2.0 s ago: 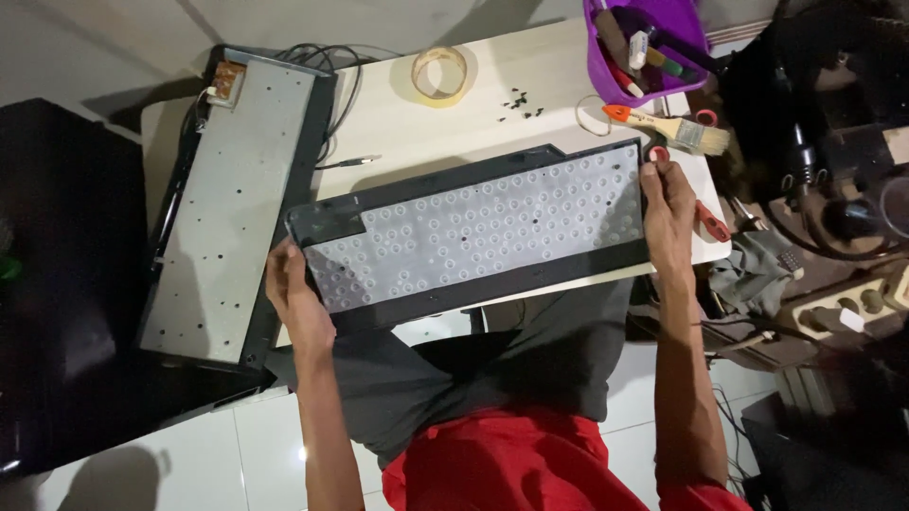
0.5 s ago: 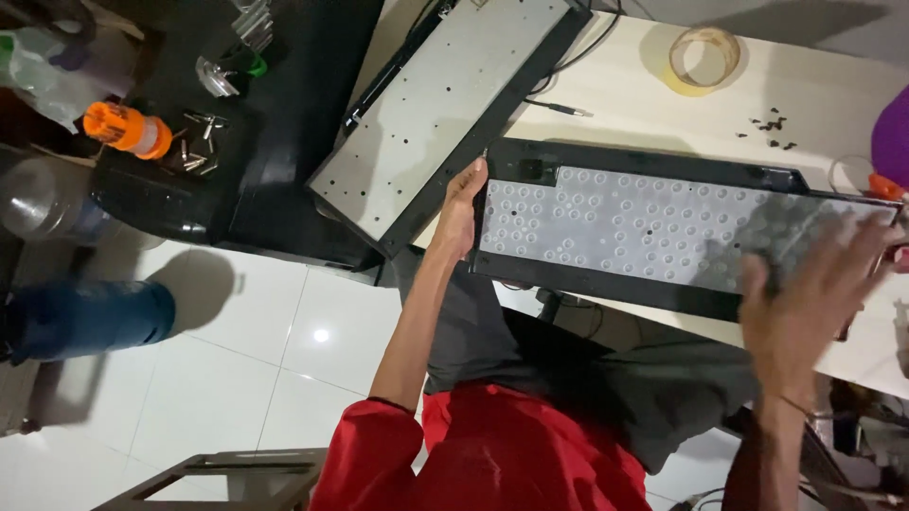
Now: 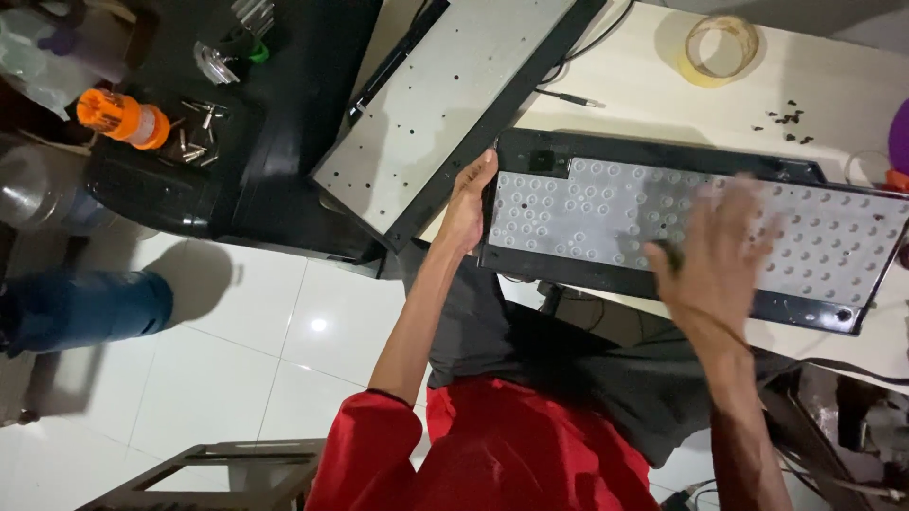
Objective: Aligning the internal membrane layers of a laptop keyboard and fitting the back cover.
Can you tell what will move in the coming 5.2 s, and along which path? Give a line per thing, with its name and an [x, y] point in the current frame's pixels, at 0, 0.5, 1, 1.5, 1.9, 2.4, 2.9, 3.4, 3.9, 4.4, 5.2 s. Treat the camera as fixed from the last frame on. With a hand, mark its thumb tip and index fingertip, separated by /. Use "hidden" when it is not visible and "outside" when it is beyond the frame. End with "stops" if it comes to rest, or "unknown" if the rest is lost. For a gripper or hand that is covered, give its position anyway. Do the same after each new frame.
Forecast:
left hand: [494, 155]/[500, 163] [496, 157]/[506, 147] [500, 152]/[515, 150] [496, 156]/[512, 159] [497, 152]/[516, 156] [496, 152]/[510, 151] [496, 149]/[513, 156] [500, 152]/[515, 149] [508, 140]/[526, 147] [495, 145]/[504, 158] [492, 146]/[504, 156]
right hand: [654, 239]/[721, 185] [593, 226]/[622, 171] [505, 250]/[506, 191] [488, 248]/[490, 186] [487, 243]/[495, 180] [508, 209]/[501, 179] [498, 213]/[500, 175] [499, 233]/[493, 196] [509, 234]/[525, 170] [558, 218]/[597, 152] [638, 228]/[686, 166]

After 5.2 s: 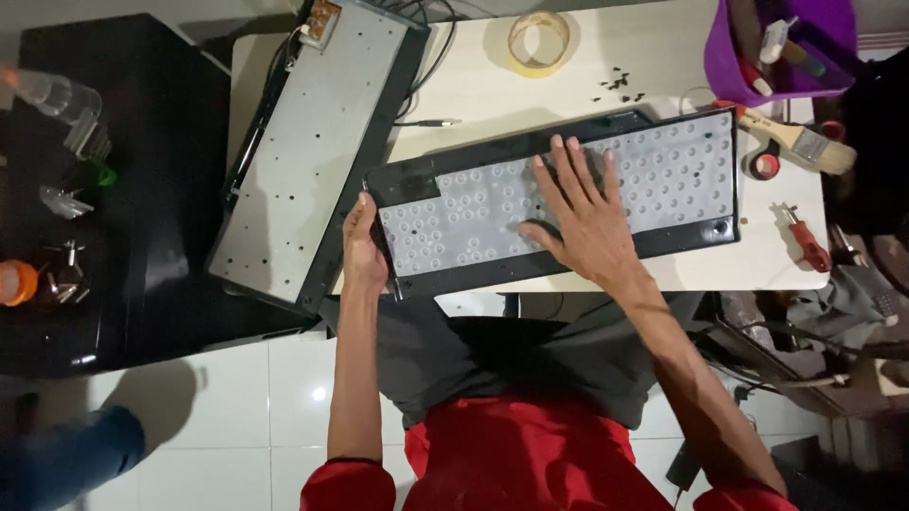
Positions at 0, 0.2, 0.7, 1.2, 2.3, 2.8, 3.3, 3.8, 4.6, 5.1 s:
black keyboard top shell with rubber dome sheet: [558, 203] [559, 204] [563, 198] [542, 210] [535, 217] [551, 215] [556, 215] [554, 224] stops
left hand: [365, 191]/[383, 196] [367, 191]/[384, 195] [369, 191]/[387, 196] [371, 192]/[384, 187] [370, 191]/[387, 195] [370, 188]/[386, 190] [367, 191]/[366, 168] [374, 200]/[367, 177] [378, 201]/[382, 183] [391, 194]/[380, 168]
right hand: [517, 224]/[533, 157] [519, 229]/[528, 163] [535, 223]/[534, 160] [548, 217]/[568, 156] [665, 178]/[721, 123] [740, 182]/[744, 162] [755, 190]/[752, 172] [745, 198]/[738, 186] [738, 200]/[725, 222] [738, 204]/[730, 193]

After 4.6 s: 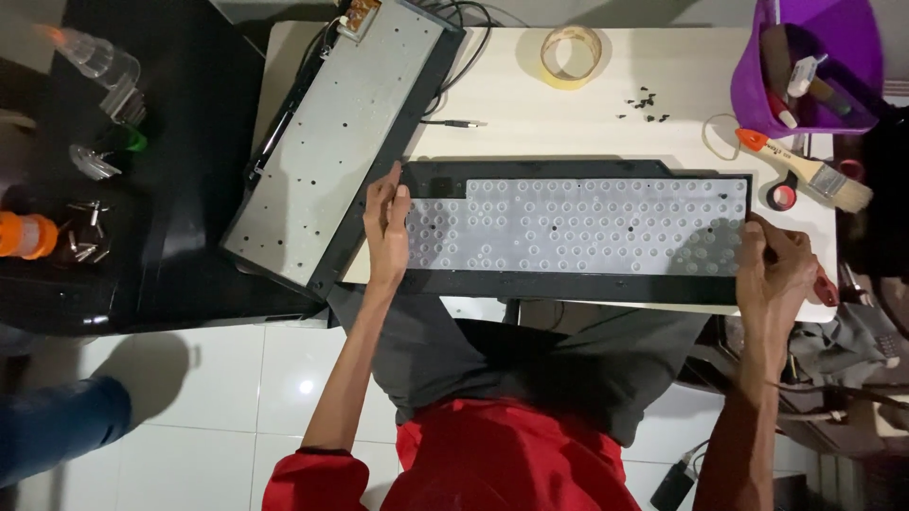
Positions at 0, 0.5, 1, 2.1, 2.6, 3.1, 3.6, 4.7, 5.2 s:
black keyboard top shell with rubber dome sheet: [574, 230] [574, 227] [585, 226] [586, 235] [602, 244] stops
black keyboard back cover with metal plate and cable: [341, 146] [341, 146] [341, 146] [341, 146] [341, 146] [341, 146] [341, 146] [356, 138] [361, 133]
clear flexible circuit membrane sheet: [337, 146] [337, 146] [337, 146] [337, 146] [337, 146] [337, 146] [337, 146] [351, 135] [357, 131]
left hand: [401, 192]/[406, 176] [416, 186]/[405, 161] [428, 191]/[415, 160] [617, 235]/[638, 184] [711, 267]/[712, 219] [722, 260]/[723, 208] [709, 260]/[705, 191] [396, 152]/[308, 76] [312, 77]/[307, 94]
right hand: [755, 226]/[739, 247] [755, 230]/[747, 220] [755, 230]/[750, 214] [748, 190]/[753, 171] [747, 185]/[748, 184] [741, 200]/[743, 190] [730, 229]/[739, 195] [740, 260]/[774, 247] unknown

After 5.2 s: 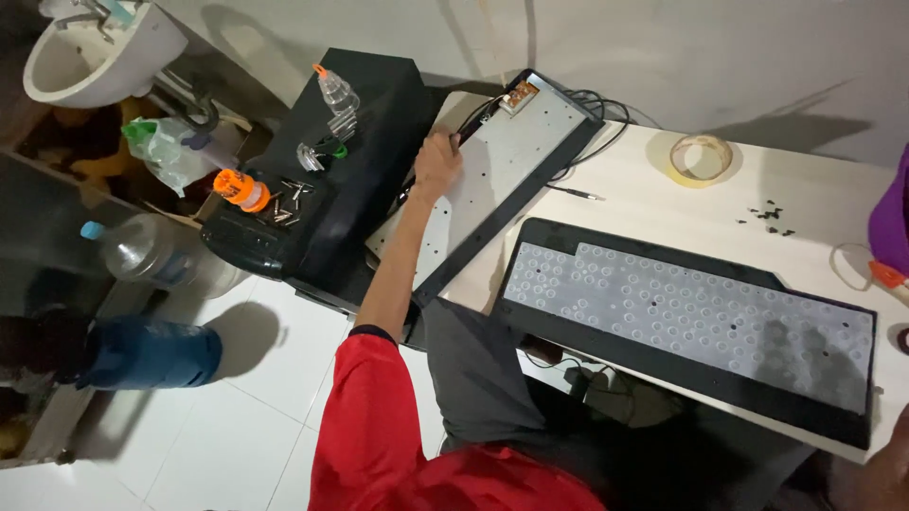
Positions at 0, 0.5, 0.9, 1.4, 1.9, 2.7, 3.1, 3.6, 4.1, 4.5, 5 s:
black keyboard back cover with metal plate and cable: [483, 185] [495, 171] [522, 174] [614, 121] [654, 171] [762, 148] [778, 161] [825, 171] [875, 152] [689, 219] [692, 210]
clear flexible circuit membrane sheet: [480, 182] [494, 171] [520, 173] [603, 119] [650, 170] [752, 146] [762, 159] [810, 168] [860, 155] [699, 260] [627, 265]
left hand: [460, 134]/[451, 146] [458, 123]/[458, 141] [476, 118]/[471, 137] [561, 103]/[558, 128] [626, 137]/[630, 155] [655, 128]/[660, 119] [662, 125]/[675, 112] [593, 133]/[615, 176] [516, 98]/[558, 146] [489, 94]/[516, 123] [526, 178]/[557, 185]

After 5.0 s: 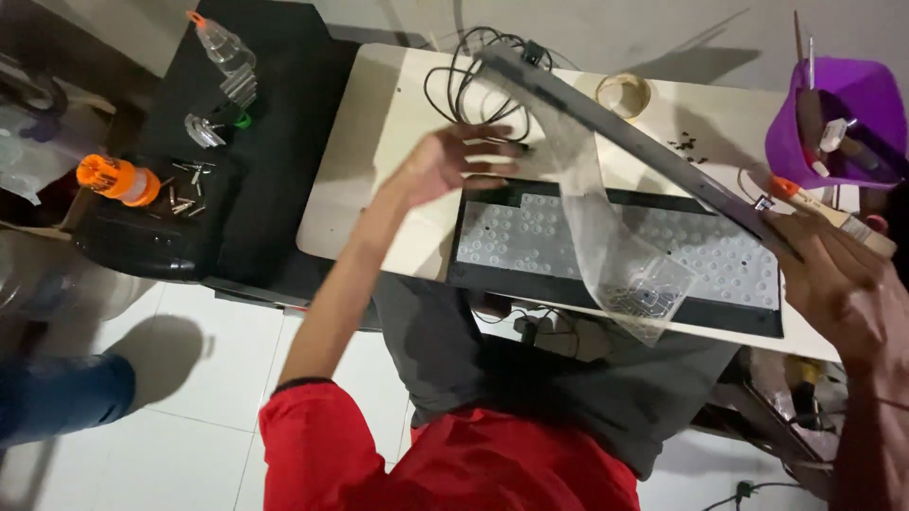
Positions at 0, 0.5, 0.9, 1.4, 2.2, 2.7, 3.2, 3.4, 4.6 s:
black keyboard back cover with metal plate and cable: [646, 149] [625, 149] [624, 152] [646, 130] [727, 90] [735, 120] [681, 178] [664, 192] [649, 232]
clear flexible circuit membrane sheet: [589, 213] [583, 227] [623, 221] [681, 180] [719, 101] [726, 119] [673, 177] [656, 191] [648, 231]
left hand: [473, 135]/[505, 139] [592, 254]/[589, 243] [626, 268]/[636, 237] [714, 232]/[691, 164] [708, 193]/[714, 144] [618, 130]/[632, 121] [607, 132]/[613, 137] [595, 145]/[593, 138] [631, 175]/[603, 179]
right hand: [771, 235]/[763, 216] [757, 236]/[756, 212] [760, 234]/[755, 208] [793, 213]/[792, 183] [868, 174]/[873, 188] [864, 186]/outside [756, 251]/[745, 265] [716, 267]/[727, 295] [622, 230]/[618, 188]

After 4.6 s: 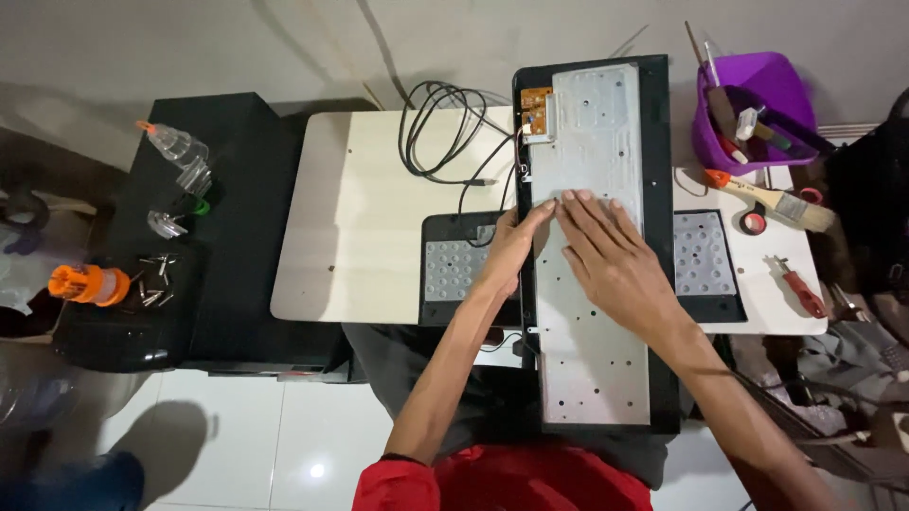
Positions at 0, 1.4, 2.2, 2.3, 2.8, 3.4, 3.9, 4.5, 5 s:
black keyboard back cover with metal plate and cable: [596, 241] [547, 172] [538, 175] [547, 178] [554, 155] [598, 115] [599, 148] [591, 135] [577, 190]
clear flexible circuit membrane sheet: [592, 241] [541, 174] [532, 177] [540, 180] [546, 158] [590, 129] [584, 149] hidden hidden
left hand: [564, 194]/[548, 198] [494, 135]/[487, 153] [478, 142]/[447, 165] [479, 142]/[453, 160] [500, 144]/[456, 173] [501, 119]/[481, 127] [489, 118]/[499, 127] [426, 80]/[465, 77] [381, 135]/[428, 151]
right hand: [567, 245]/[553, 208] [598, 362]/[588, 327] [659, 302]/[680, 276] [668, 297]/[703, 259] [668, 278]/[726, 304] [726, 243]/[718, 291] [770, 218]/[748, 247] [795, 177]/[777, 165] [754, 226]/[749, 216]

